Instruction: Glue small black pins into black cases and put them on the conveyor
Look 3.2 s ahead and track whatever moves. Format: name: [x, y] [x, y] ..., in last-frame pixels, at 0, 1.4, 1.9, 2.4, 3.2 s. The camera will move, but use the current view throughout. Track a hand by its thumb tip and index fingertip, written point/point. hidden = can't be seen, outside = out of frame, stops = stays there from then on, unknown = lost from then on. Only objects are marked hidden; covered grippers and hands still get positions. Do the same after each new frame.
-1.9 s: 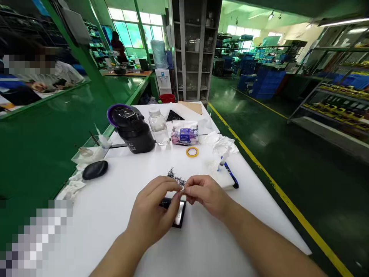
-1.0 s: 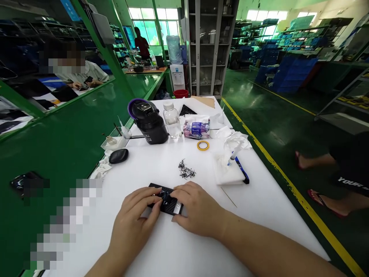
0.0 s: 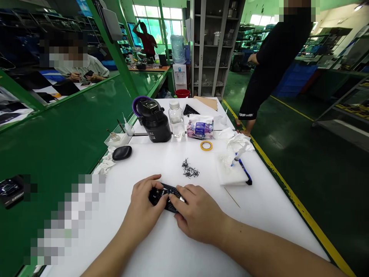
left hand: [165, 193]/[162, 190] [165, 193]/[161, 181] [165, 191]/[159, 179] [164, 193]/[162, 181] [163, 190]/[161, 182]

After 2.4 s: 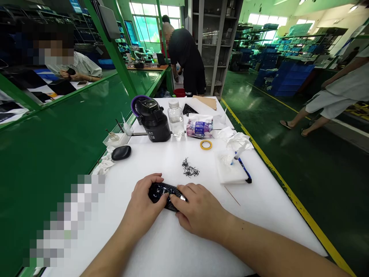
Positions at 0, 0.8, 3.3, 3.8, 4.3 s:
glue syringe: [236, 155] [236, 155] [232, 143] [256, 148] [256, 167]
right hand: [179, 213]/[171, 198] [179, 215]/[170, 196] [229, 148]/[227, 144] [270, 148]/[253, 139] [282, 149]/[257, 180]

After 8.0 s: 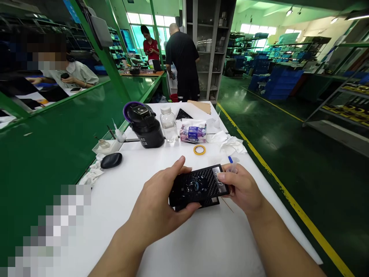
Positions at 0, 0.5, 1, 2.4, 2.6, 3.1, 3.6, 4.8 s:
black case with car model: [202, 204] [202, 204] [202, 204] [202, 204] [202, 204] [202, 204] [193, 203] [180, 221]
black case with car model: [197, 186] [201, 190] [212, 196] [208, 195] [197, 187] [142, 184] [139, 188] [139, 188]
glue syringe: hidden hidden [274, 177] [256, 187] [248, 167] [226, 158] stops
left hand: [190, 198]/[184, 158] [195, 205]/[182, 160] [208, 208]/[205, 166] [205, 204]/[206, 168] [190, 195]/[193, 161] [139, 190]/[142, 165] [185, 183]/[186, 187] [184, 178]/[187, 181]
right hand: [216, 177]/[223, 187] [219, 155]/[224, 165] [311, 161]/[270, 192] [280, 173]/[254, 203] [255, 161]/[239, 177] [220, 164]/[227, 148] [210, 213]/[200, 198] [184, 188]/[184, 190]

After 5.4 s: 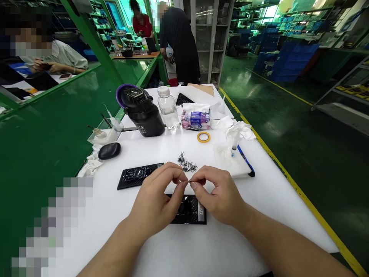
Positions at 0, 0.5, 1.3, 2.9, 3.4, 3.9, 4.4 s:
black case with car model: [186, 209] [186, 209] [186, 209] [186, 209] [184, 211] [178, 210] [178, 206]
small black pin: [189, 182] [191, 183] [191, 185] hidden hidden hidden [177, 171]

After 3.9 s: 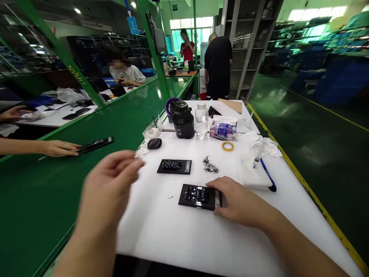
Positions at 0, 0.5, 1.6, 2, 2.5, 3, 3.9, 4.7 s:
small black pin: hidden [207, 162] [211, 167] [199, 161] hidden hidden hidden hidden
left hand: [151, 159]/[150, 147] [204, 162]/[208, 161] [207, 167]/[209, 169] [193, 167]/[197, 165] [195, 199]/[200, 198] [194, 201]/[200, 200] [194, 194]/[196, 185] [195, 193]/[193, 177]
right hand: [217, 208]/[206, 186] [211, 162]/[206, 165] [211, 167]/[211, 172] [214, 186]/[211, 168] [214, 221]/[205, 199] [213, 221]/[201, 199] stops

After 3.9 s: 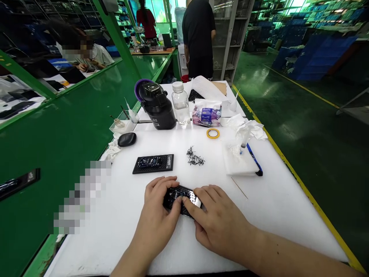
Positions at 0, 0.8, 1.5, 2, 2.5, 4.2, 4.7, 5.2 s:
black case with car model: [18, 184] [18, 184] [18, 184] [18, 184] [18, 184] [18, 184] outside hidden
glue syringe: [244, 142] [244, 142] [244, 142] [244, 142] [244, 142] [244, 142] [244, 142] [239, 136]
left hand: [177, 196]/[179, 185] [178, 193]/[175, 175] [178, 194]/[177, 175] [166, 192]/[169, 183] [168, 210]/[185, 186] unknown
right hand: [199, 222]/[183, 199] [199, 220]/[184, 200] [200, 222]/[186, 204] [200, 222]/[184, 203] [200, 221]/[184, 205] [172, 209]/[159, 210] [152, 207]/[148, 209] [229, 139]/[242, 122]

